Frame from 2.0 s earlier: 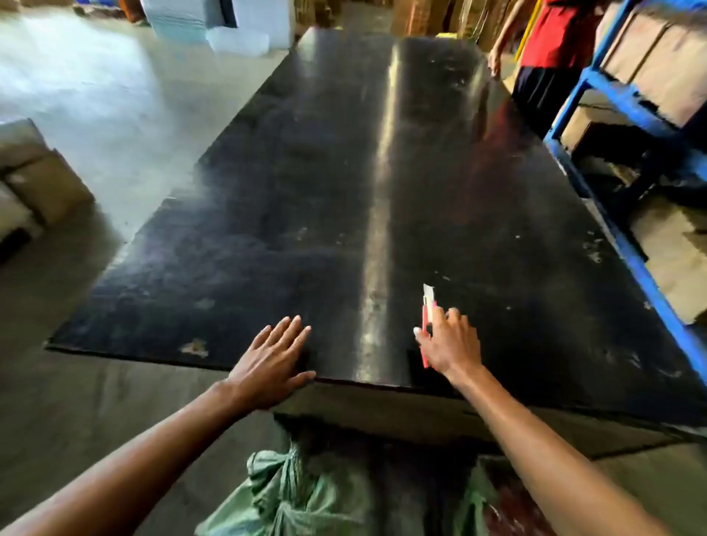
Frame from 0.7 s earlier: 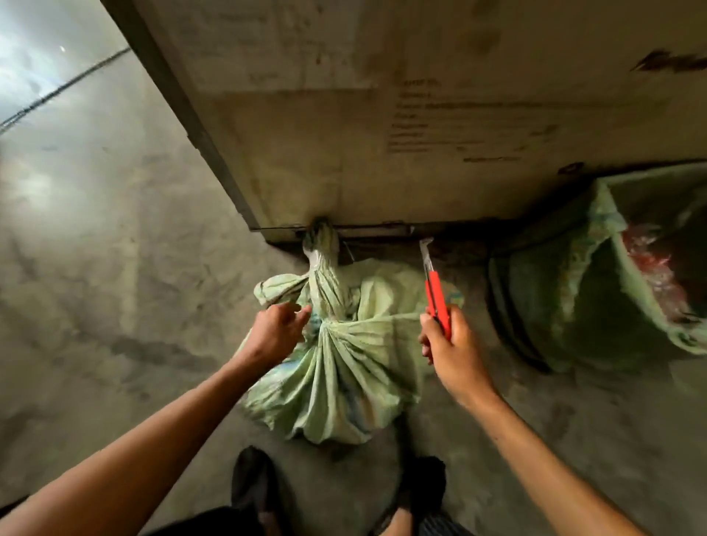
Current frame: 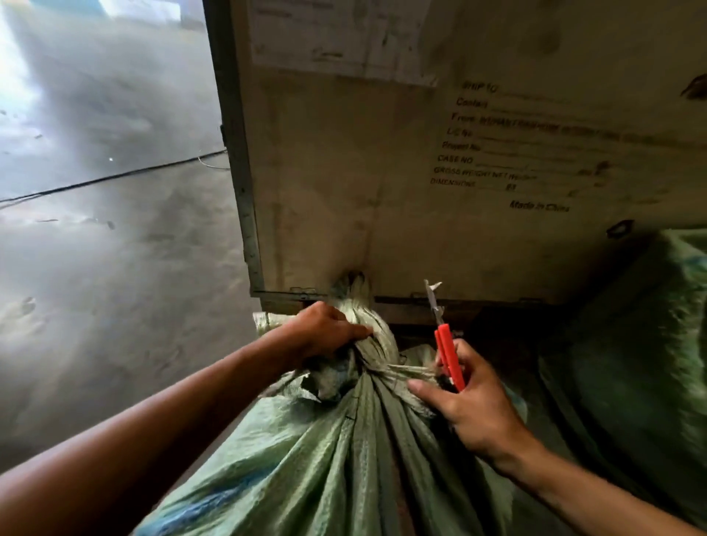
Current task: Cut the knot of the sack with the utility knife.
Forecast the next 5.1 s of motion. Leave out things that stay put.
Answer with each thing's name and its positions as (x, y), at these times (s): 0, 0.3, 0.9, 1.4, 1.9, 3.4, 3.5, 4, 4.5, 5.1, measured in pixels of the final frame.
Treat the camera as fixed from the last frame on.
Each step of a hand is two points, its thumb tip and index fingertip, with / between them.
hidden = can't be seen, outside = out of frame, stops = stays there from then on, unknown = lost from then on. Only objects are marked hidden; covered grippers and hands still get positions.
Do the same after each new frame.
red utility knife: (447, 351) (457, 358) (494, 343) (470, 358) (459, 384) (447, 331) (441, 362) (451, 395) (431, 390) (438, 329)
green woven sack with blue stripe: (348, 437) (352, 468) (364, 465) (356, 457) (344, 468) (350, 472) (351, 469) (340, 472) (336, 469) (338, 461)
left hand: (377, 325)/(351, 346) (386, 361)/(371, 384) (379, 350)/(372, 378) (388, 336)/(363, 337) (376, 327)/(348, 310) (373, 344)/(368, 356) (369, 337)/(363, 348) (368, 326)/(358, 329) stops
right hand: (404, 381)/(434, 371) (409, 389)/(439, 382) (441, 370)/(468, 369) (449, 362)/(471, 363) (438, 400)/(466, 375) (421, 334)/(452, 338) (413, 372)/(443, 363) (426, 410)/(458, 394) (407, 404)/(441, 386) (413, 337)/(448, 338)

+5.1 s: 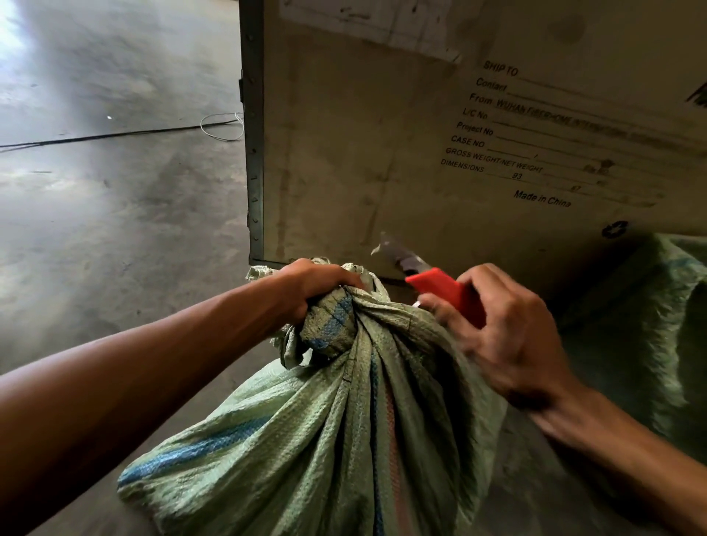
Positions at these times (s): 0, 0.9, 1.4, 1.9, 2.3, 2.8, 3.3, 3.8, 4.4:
red utility knife: (444, 292) (490, 226) (441, 255) (438, 256) (434, 281) (471, 253) (488, 214) (463, 226) (408, 273)
green woven sack with blue stripe: (337, 409) (393, 329) (362, 341) (362, 346) (348, 358) (346, 338) (380, 334) (386, 341) (356, 355)
left hand: (371, 294)/(358, 300) (436, 163)/(425, 192) (395, 150)/(355, 170) (401, 151)/(367, 173) (373, 145)/(334, 168) (348, 130)/(316, 148) (415, 237)/(403, 154) (392, 190)/(389, 197) (293, 187)/(322, 176)
right hand: (420, 295)/(452, 302) (443, 220)/(433, 225) (426, 255)/(423, 280) (423, 256)/(420, 280) (420, 279)/(421, 306) (446, 264)/(439, 276) (421, 236)/(437, 202) (400, 244)/(430, 237) (393, 276)/(399, 304)

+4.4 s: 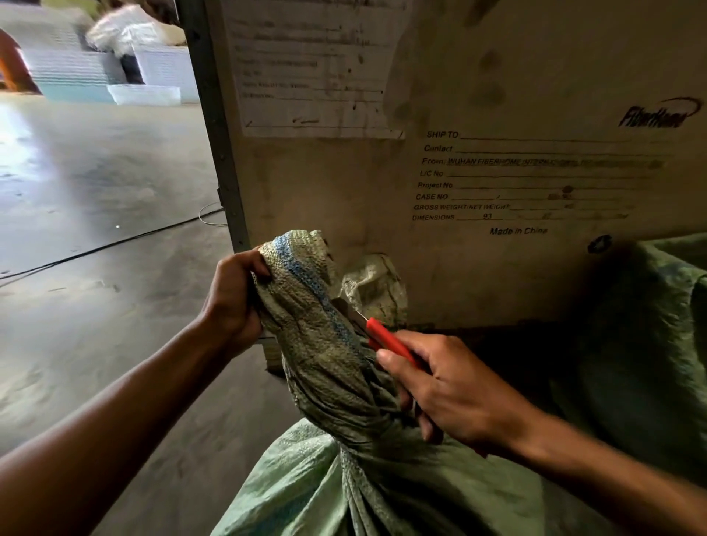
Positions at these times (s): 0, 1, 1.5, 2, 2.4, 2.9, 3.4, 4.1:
red utility knife: (389, 341) (420, 337) (438, 286) (437, 292) (461, 284) (443, 295) (419, 331) (403, 342)
green woven sack with blue stripe: (359, 431) (363, 432) (386, 420) (389, 424) (391, 414) (387, 423) (377, 429) (366, 441)
left hand: (271, 278)/(299, 260) (260, 275)/(278, 261) (363, 276)/(352, 259) (351, 330)/(357, 297) (335, 340)/(347, 299) (349, 298)/(346, 268) (297, 297)/(310, 265) (306, 295)/(318, 261)
right hand: (375, 348)/(387, 374) (396, 345)/(401, 364) (386, 304)/(396, 302) (391, 322)/(392, 320) (418, 317)/(420, 310) (394, 318)/(404, 321) (396, 342)/(422, 369) (383, 350)/(414, 378)

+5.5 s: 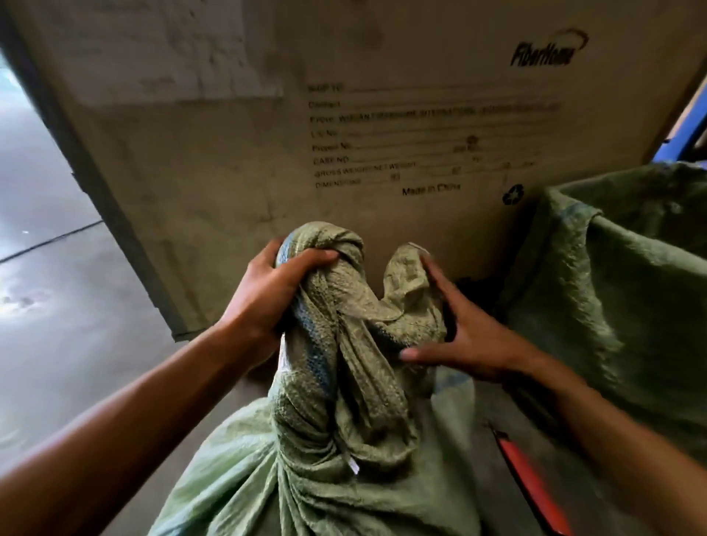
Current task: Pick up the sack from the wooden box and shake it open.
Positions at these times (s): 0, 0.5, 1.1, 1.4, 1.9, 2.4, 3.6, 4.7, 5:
green woven sack with blue stripe: (337, 414) (268, 387) (248, 384) (292, 359) (318, 347) (346, 327) hidden hidden hidden
left hand: (336, 257)/(325, 242) (271, 308)/(281, 282) (217, 136)/(221, 126) (309, 259)/(306, 273) (270, 278)/(279, 276) (320, 212)/(345, 226) unknown
right hand: (398, 352)/(413, 257) (374, 136)/(367, 103) (250, 156)/(261, 165) (359, 152)/(340, 195) (416, 261)/(411, 284) (475, 171)/(450, 185) unknown

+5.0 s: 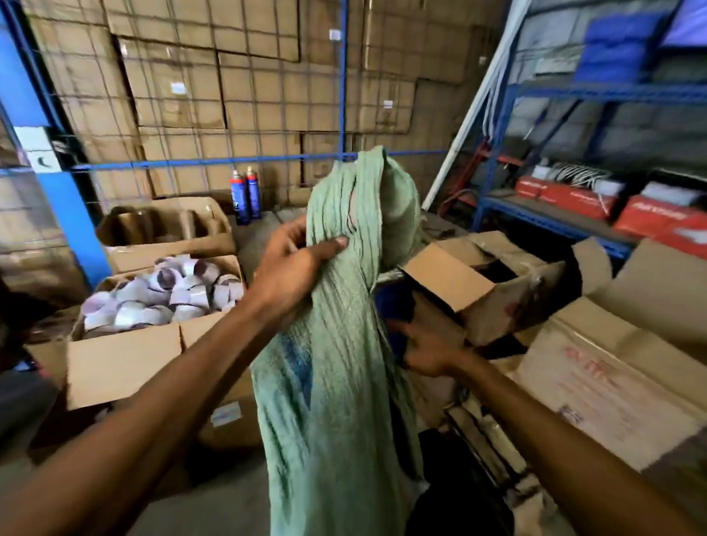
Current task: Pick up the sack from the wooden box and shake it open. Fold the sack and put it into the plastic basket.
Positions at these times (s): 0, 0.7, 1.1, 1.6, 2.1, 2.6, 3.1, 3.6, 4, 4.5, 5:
green woven sack with blue stripe: (340, 359) (425, 411) (535, 410) (568, 383) (521, 468) (570, 529) (509, 501) (538, 483) (550, 491) (522, 520) (505, 485)
left hand: (342, 246)/(351, 227) (353, 286)/(338, 284) (473, 257)/(464, 232) (606, 223)/(580, 199) (472, 343)/(455, 329) (486, 444)/(484, 432) (565, 496)/(580, 496) (599, 466)/(612, 457) (608, 428)/(624, 419) (550, 494)/(564, 491) (538, 429)/(547, 424)
right hand: (397, 352)/(385, 326) (455, 342)/(447, 343) (563, 402)/(577, 385) outside (636, 473)/(617, 464) (681, 491)/(678, 490) (585, 534)/outside (593, 449)/(600, 434) outside (588, 495)/(581, 487) outside

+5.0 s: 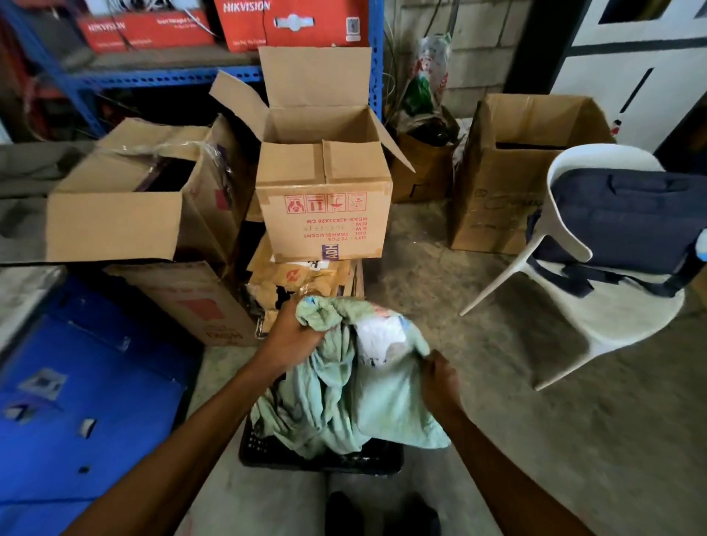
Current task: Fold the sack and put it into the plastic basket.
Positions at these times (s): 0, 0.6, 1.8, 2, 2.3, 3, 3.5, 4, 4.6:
green woven sack with blue stripe: (348, 381) (358, 332) (299, 310) (297, 311) (307, 304) (305, 305) (256, 283) (258, 283) (278, 259)
left hand: (332, 319)/(334, 306) (278, 246)/(280, 232) (181, 221)/(197, 208) (189, 229)/(202, 210) (206, 232)/(221, 207) (178, 163)/(188, 139) (152, 158)/(159, 124) (157, 162)/(144, 105) (261, 131)/(219, 61)
right hand: (424, 358)/(418, 362) (406, 222)/(393, 224) (384, 130)/(378, 122) (374, 115)/(364, 114) (365, 121)/(357, 125) (319, 109)/(302, 125) (283, 73)/(276, 86) (292, 26)/(280, 42) outside

